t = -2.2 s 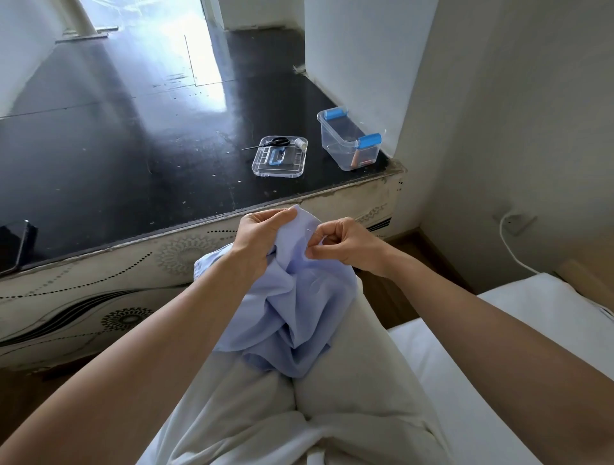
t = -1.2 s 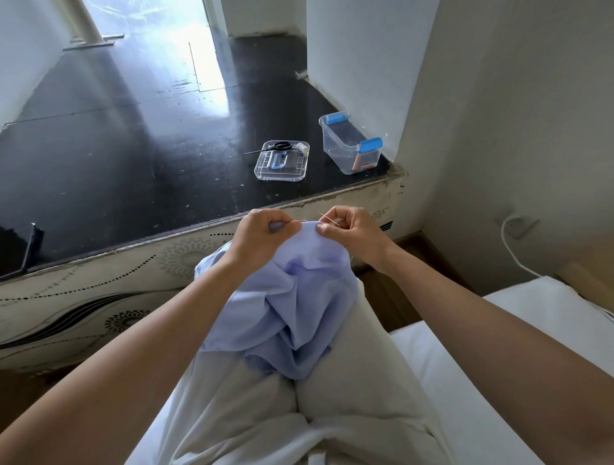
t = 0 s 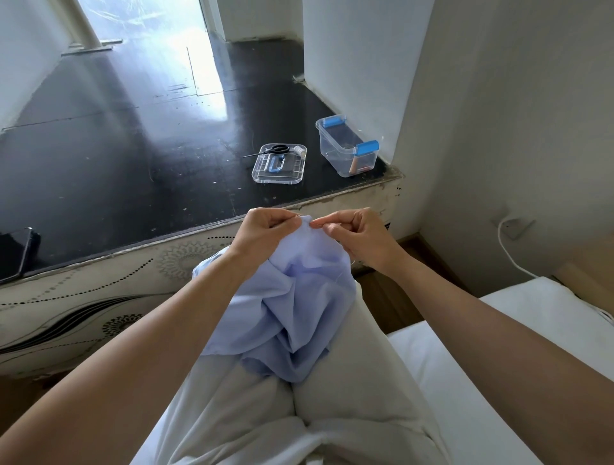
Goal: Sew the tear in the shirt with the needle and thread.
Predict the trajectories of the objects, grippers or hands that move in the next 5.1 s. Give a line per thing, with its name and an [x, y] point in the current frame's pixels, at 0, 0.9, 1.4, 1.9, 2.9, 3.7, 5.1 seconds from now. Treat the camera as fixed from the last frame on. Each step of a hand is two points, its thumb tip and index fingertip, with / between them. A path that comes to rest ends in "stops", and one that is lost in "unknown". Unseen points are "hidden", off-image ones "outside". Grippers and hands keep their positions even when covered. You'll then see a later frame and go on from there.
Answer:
left hand: [298, 221]/[303, 220] [305, 233]/[309, 236] [299, 235]/[303, 239] [301, 236]/[308, 239] [309, 233]/[311, 242] [314, 229]/[313, 239] [305, 215]/[301, 226]
right hand: [324, 223]/[313, 220] [323, 239]/[302, 220] [324, 236]/[314, 237] [326, 234]/[316, 237] [315, 230]/[313, 225] [323, 208]/[305, 203] [303, 221]/[311, 220]

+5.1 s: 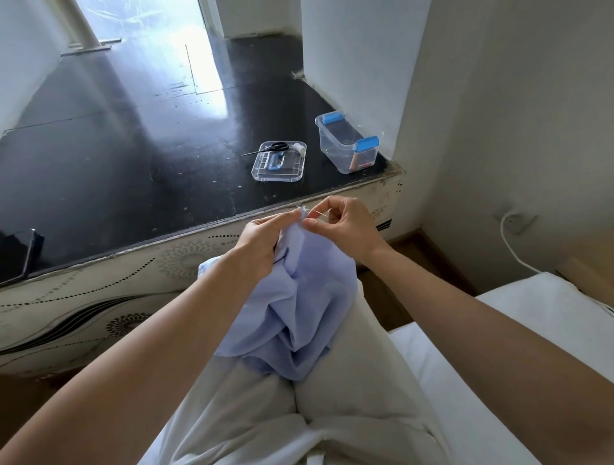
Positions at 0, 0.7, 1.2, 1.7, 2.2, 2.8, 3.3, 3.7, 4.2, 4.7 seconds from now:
sewing needle with white thread: [313, 211] [317, 253] [314, 218] [315, 217] [312, 230] [334, 210] [330, 221] [328, 231] hidden hidden
left hand: [303, 213]/[300, 225] [298, 214]/[296, 224] [306, 215]/[304, 228] [306, 213]/[305, 225] [297, 210]/[300, 226] [297, 217]/[294, 227] [286, 218]/[289, 226] [284, 224]/[290, 230] [265, 220]/[275, 225] [266, 224]/[270, 228]
right hand: [301, 219]/[310, 218] [315, 263]/[312, 262] [306, 219]/[312, 223] [304, 217]/[312, 221] [304, 232]/[307, 236] [333, 207]/[316, 205] [317, 227]/[305, 243] [327, 222]/[309, 232] [329, 229]/[326, 244] [344, 212]/[343, 224]

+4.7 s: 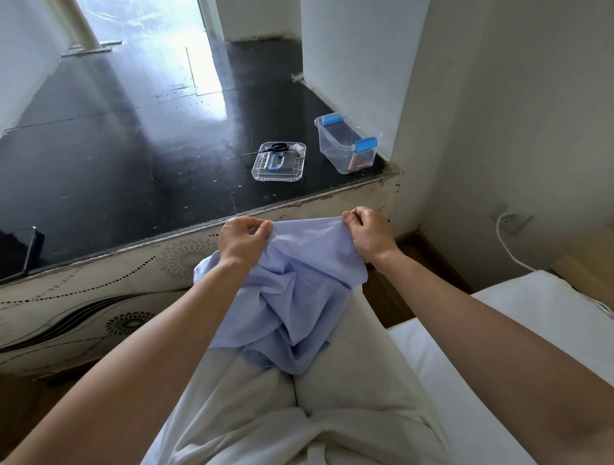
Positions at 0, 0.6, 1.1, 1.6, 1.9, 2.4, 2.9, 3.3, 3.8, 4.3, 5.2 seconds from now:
sewing needle with white thread: hidden [344, 211] [315, 217] [308, 225] [308, 230] [303, 221] [304, 221] [305, 225] [310, 229] [316, 234] [316, 224]
left hand: [268, 221]/[271, 225] [287, 222]/[289, 222] [295, 223]/[298, 223] [299, 233]/[303, 231] [298, 235]/[302, 238] [295, 228]/[299, 226] [295, 227]/[300, 227] [297, 232]/[303, 232] [295, 240]/[301, 243] [299, 240]/[303, 243] [315, 229]/[317, 236]
right hand: [344, 209]/[343, 222] [344, 199]/[326, 207] [317, 212]/[313, 216] [311, 224]/[299, 223] [311, 232]/[310, 240] [320, 226]/[311, 225] [320, 226]/[310, 224] [321, 232]/[309, 222] [321, 237]/[317, 241] [323, 236]/[314, 242] [317, 221]/[310, 223]

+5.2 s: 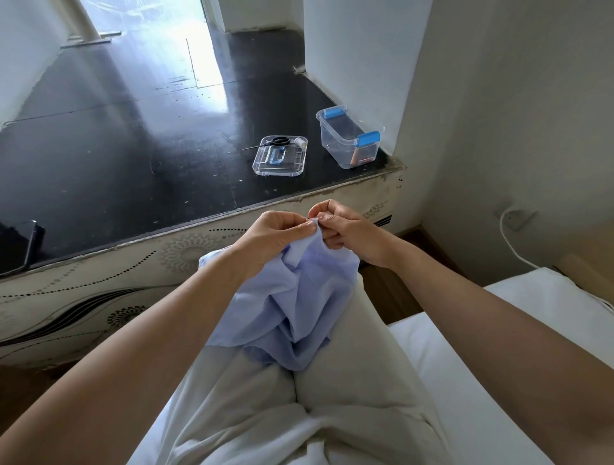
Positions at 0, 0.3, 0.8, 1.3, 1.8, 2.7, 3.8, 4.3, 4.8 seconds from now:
sewing needle with white thread: [317, 220] [317, 218] [308, 220] [311, 236] [324, 203] [308, 267] [331, 189] [322, 200] [313, 220]
left hand: [315, 225]/[318, 233] [316, 217]/[315, 227] [314, 218]/[315, 229] [278, 209]/[281, 217] [279, 201]/[282, 214] [286, 203]/[290, 217] [311, 217]/[308, 215] [300, 209]/[301, 220] [296, 208]/[300, 223]
right hand: [318, 217]/[311, 219] [321, 217]/[316, 205] [305, 210]/[307, 215] [318, 249]/[313, 250] [307, 215]/[312, 216] [306, 277]/[306, 279] [321, 199]/[331, 212] [306, 216]/[311, 217] [303, 225]/[310, 233]

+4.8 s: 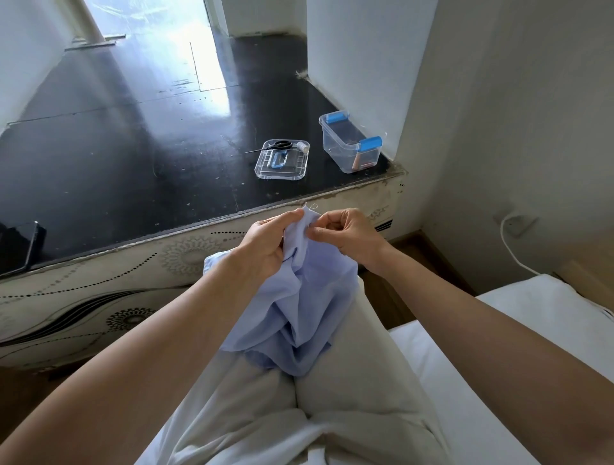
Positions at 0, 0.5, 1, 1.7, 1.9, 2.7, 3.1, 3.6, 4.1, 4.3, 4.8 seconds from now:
sewing needle with white thread: [316, 224] [322, 222] [317, 214] [317, 214] [321, 219] [331, 209] [330, 203] [333, 204] [321, 220] [320, 226] [330, 247]
left hand: [299, 212]/[302, 227] [304, 208]/[303, 223] [305, 209]/[304, 226] [303, 210]/[301, 222] [304, 210]/[303, 223] [295, 224]/[295, 217] [307, 232]/[302, 233] [305, 224]/[308, 228] [302, 219]/[306, 222] [301, 218]/[306, 223] [295, 213]/[299, 218]
right hand: [306, 229]/[312, 237] [319, 226]/[319, 230] [308, 218]/[313, 225] [310, 219]/[312, 225] [314, 222]/[316, 230] [313, 222]/[314, 234] [312, 214]/[314, 226] [317, 213]/[316, 222] [311, 230]/[310, 233] [309, 241]/[311, 244] [319, 267]/[323, 271]

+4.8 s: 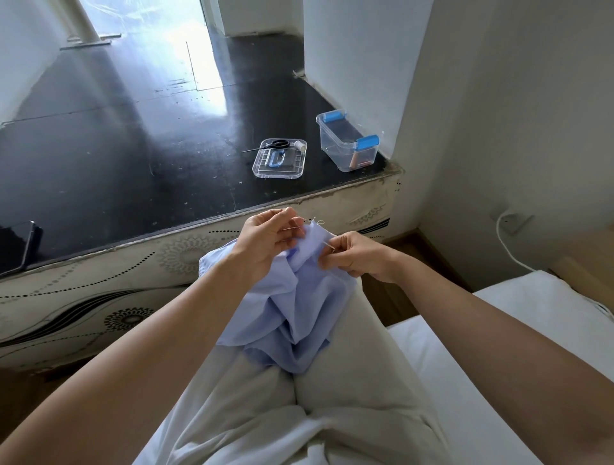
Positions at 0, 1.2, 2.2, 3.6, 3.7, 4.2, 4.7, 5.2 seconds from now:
sewing needle with white thread: [328, 244] [349, 202] [347, 201] hidden hidden [300, 221] [313, 218] [311, 221]
left hand: [293, 210]/[297, 215] [286, 208]/[293, 214] [291, 208]/[292, 214] [288, 229]/[295, 219] [288, 230]/[296, 220] [294, 219]/[296, 233] [297, 225]/[299, 231] [304, 221]/[306, 225]
right hand: [318, 264]/[322, 268] [329, 215]/[327, 221] [324, 213]/[325, 221] [320, 243]/[323, 247] [316, 225]/[323, 232] [298, 221]/[306, 236] [321, 217]/[313, 230] [320, 227]/[323, 241]

